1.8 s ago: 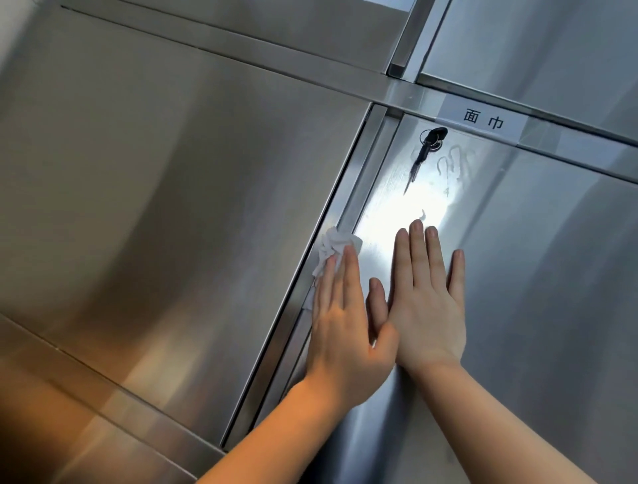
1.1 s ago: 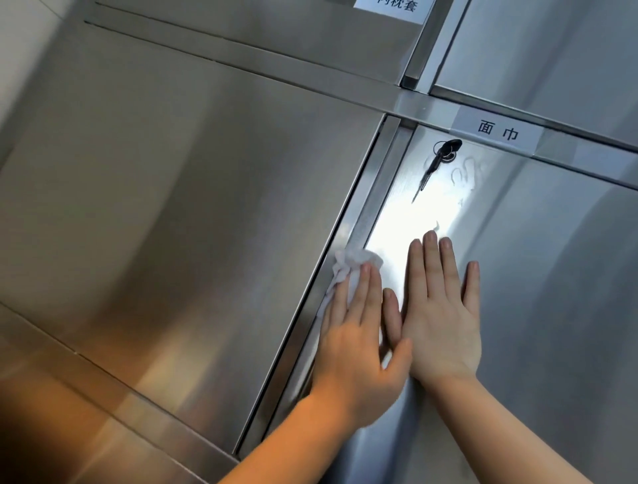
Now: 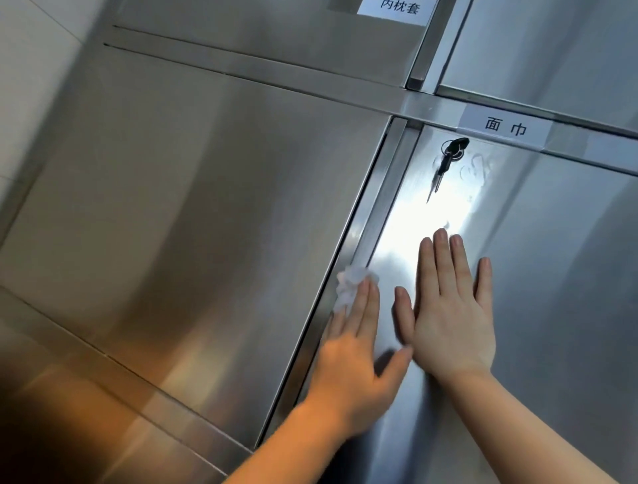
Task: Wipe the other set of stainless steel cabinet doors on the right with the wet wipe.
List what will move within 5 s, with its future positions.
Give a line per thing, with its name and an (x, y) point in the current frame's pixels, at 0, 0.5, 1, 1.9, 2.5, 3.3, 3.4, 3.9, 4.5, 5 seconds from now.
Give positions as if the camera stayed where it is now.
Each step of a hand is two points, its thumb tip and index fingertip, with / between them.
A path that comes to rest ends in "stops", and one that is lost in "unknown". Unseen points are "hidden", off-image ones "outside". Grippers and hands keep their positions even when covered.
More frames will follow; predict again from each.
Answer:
white wet wipe: (351, 282) (351, 279) (318, 355) (291, 427) (342, 299) (317, 365) (344, 297) (292, 430) (300, 414) (288, 438)
left hand: (405, 340)/(371, 277) (407, 321)/(364, 267) (372, 397)/(333, 333) (362, 451)/(301, 386) (398, 355)/(366, 291) (372, 436)/(344, 356) (398, 352)/(366, 285) outside/(321, 420) (357, 472)/(319, 391) outside/(296, 409)
right hand: (404, 287)/(435, 240) (405, 285)/(434, 240) (395, 392)/(412, 340) (385, 432)/(407, 382) (386, 434)/(409, 383) (386, 433)/(408, 381) (387, 432)/(408, 382) (385, 432)/(406, 382) stops

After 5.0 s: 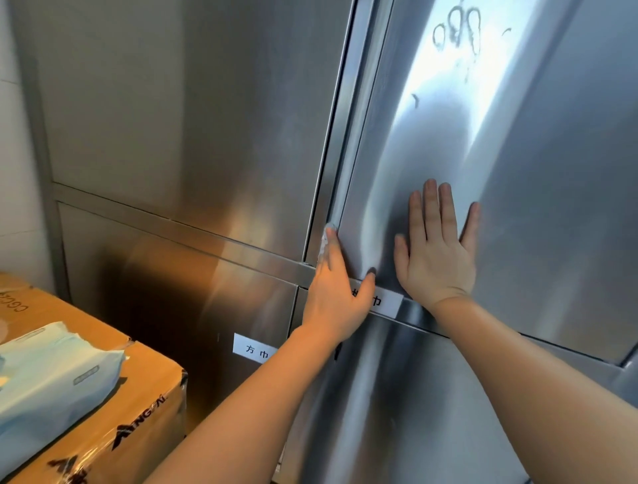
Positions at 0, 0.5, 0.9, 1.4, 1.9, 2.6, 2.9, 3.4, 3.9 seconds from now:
white wet wipe: (324, 245) (330, 252) (328, 240) (317, 254) (289, 306) (289, 355) (307, 313) (308, 317) (303, 343)
left hand: (371, 270)/(327, 227) (358, 316)/(329, 260) (344, 292)/(350, 248) (307, 288)/(320, 260) (300, 332)/(292, 298) (324, 376)/(295, 347) (349, 342)/(321, 309) (340, 348)/(307, 315) (339, 345)/(308, 324)
right hand: (402, 233)/(422, 189) (402, 257)/(409, 199) (399, 259)/(407, 199) (398, 267)/(405, 216) (364, 344)/(371, 305) (360, 336)/(370, 306) stops

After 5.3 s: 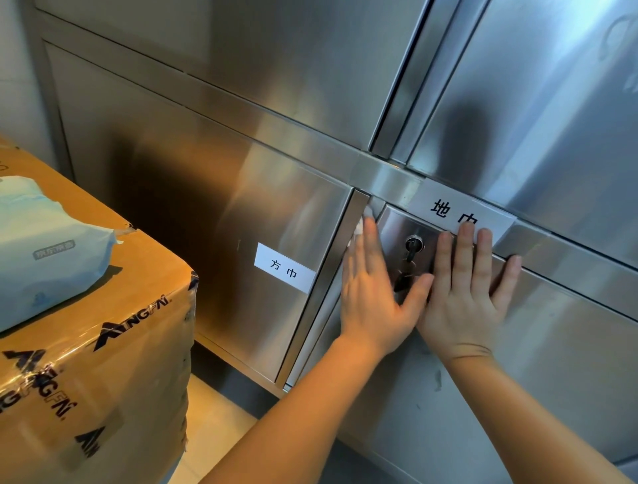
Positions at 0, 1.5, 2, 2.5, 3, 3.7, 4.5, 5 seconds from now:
white wet wipe: (362, 222) (332, 287) (317, 323) (325, 304) (345, 263) (317, 324) (293, 375) (291, 384)
left hand: (428, 269)/(367, 218) (373, 322)/(334, 279) (369, 346)/(321, 308) (360, 351)/(327, 292) (382, 320)/(354, 260) (366, 369)/(326, 320) (331, 394)/(301, 352) (329, 389)/(299, 358)
right hand: (429, 270)/(453, 230) (425, 269)/(453, 230) (426, 269)/(453, 228) (420, 270)/(449, 227) (395, 314)/(410, 278) (398, 313)/(413, 280) stops

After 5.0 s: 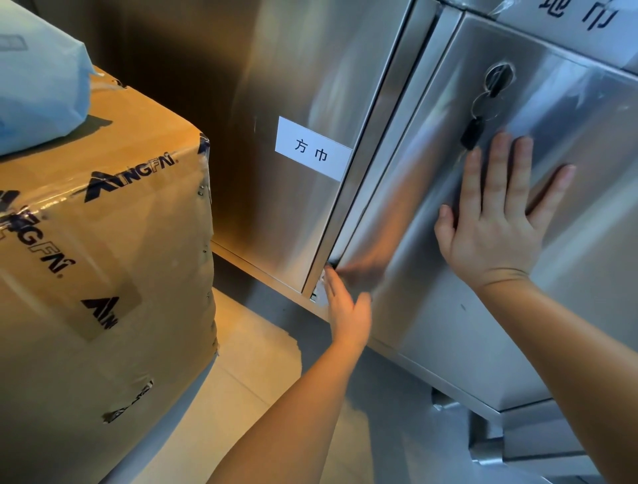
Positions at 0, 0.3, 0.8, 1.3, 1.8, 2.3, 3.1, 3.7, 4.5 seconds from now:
white wet wipe: (321, 289) (372, 172) (339, 247) (345, 228) (382, 145) (370, 179) (326, 271) (319, 295) (460, 86)
left hand: (362, 293)/(328, 264) (417, 222)/(381, 164) (384, 274)/(349, 227) (377, 275)/(353, 221) (421, 207)/(390, 140) (432, 212)/(380, 167) (379, 284)/(331, 250) (326, 309)/(323, 291) (401, 51)/(424, 49)
right hand: (454, 197)/(486, 147) (453, 199)/(485, 147) (453, 199)/(484, 148) (450, 200)/(479, 149) (445, 200)/(475, 150) (449, 198)/(477, 148) (452, 199)/(482, 148) (455, 197)/(484, 147) (583, 102)/(514, 94)

